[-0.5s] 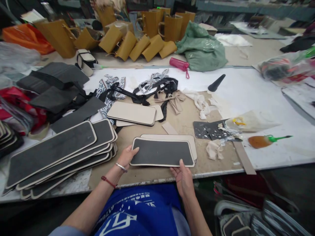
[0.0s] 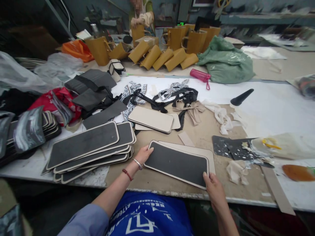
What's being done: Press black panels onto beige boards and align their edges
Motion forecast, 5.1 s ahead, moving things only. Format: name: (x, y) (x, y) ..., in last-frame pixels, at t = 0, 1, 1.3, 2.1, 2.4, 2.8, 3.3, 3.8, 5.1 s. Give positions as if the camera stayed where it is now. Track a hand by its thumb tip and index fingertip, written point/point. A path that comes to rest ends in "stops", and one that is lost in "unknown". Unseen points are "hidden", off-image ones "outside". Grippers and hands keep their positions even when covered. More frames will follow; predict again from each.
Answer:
black panel on beige board: (176, 164) (177, 161) (177, 161) (176, 164) (183, 161) (181, 163) (186, 165) (179, 168) (182, 168)
left hand: (155, 148)/(155, 149) (153, 144)/(153, 146) (153, 144)/(153, 147) (168, 143)/(166, 148) (170, 142)/(169, 137) (175, 147)/(178, 147) (175, 153)/(176, 156) (180, 155)/(185, 154) (173, 140)/(183, 141)
right hand: (204, 172)/(203, 177) (201, 165)/(201, 172) (201, 165)/(201, 173) (187, 154)/(190, 147) (192, 146)/(193, 152) (194, 148)/(194, 154) (201, 154)/(199, 158) (199, 154)/(203, 147) (203, 158)/(203, 160)

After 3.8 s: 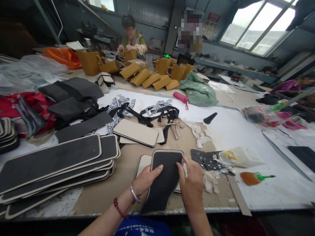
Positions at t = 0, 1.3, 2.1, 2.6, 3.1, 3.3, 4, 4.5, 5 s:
black panel on beige board: (163, 180) (166, 179) (167, 181) (172, 179) (176, 179) (172, 177) (168, 175) (167, 173) (162, 172)
left hand: (164, 167)/(168, 166) (159, 153)/(167, 154) (170, 167)/(169, 164) (171, 163)/(170, 161) (174, 166)/(170, 161) (168, 160)/(166, 161) (148, 161)/(146, 163) (146, 162)/(146, 164) (145, 164)/(145, 166)
right hand: (180, 165)/(183, 159) (183, 168)/(183, 171) (184, 167)/(184, 172) (186, 162)/(188, 160) (180, 162)/(181, 168) (177, 164)/(179, 169) (191, 174)/(196, 181) (190, 166)/(190, 169) (179, 166)/(185, 158)

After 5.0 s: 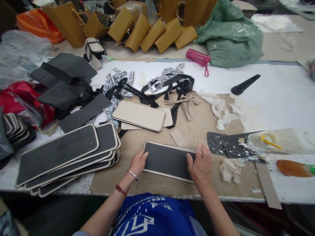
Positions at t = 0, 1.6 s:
left hand: (149, 153)/(150, 154) (162, 156)/(156, 143)
right hand: (189, 155)/(199, 145) (182, 155)/(188, 143)

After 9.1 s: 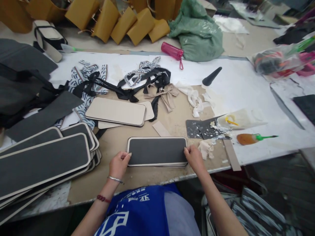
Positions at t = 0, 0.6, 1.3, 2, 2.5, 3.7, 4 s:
left hand: (130, 155)/(128, 159) (129, 155)/(128, 159) (129, 155)/(127, 159) (128, 156)/(127, 159) (148, 151)/(147, 140) stops
right hand: (186, 149)/(188, 154) (185, 150)/(187, 154) (185, 150)/(186, 154) (185, 149)/(187, 152) (186, 150)/(186, 153) (175, 146)/(182, 136) (183, 144)/(185, 140)

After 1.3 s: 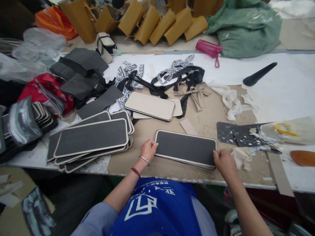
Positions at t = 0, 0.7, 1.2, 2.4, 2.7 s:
left hand: (157, 144)/(155, 148) (156, 145)/(155, 148) (175, 145)/(174, 134) stops
right hand: (214, 152)/(216, 156) (215, 152)/(216, 155) (215, 152)/(215, 155) (204, 146)/(213, 136) (213, 145)/(216, 141)

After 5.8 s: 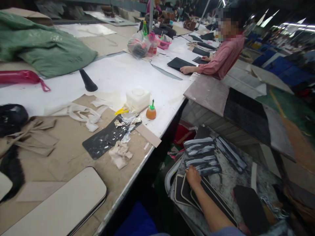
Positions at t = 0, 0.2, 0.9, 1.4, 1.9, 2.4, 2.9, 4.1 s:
black panel: (211, 198) (211, 202) (152, 215) outside outside (35, 233) (40, 231) (42, 229)
right hand: (188, 170)/(189, 170) (197, 172)/(194, 171) unknown

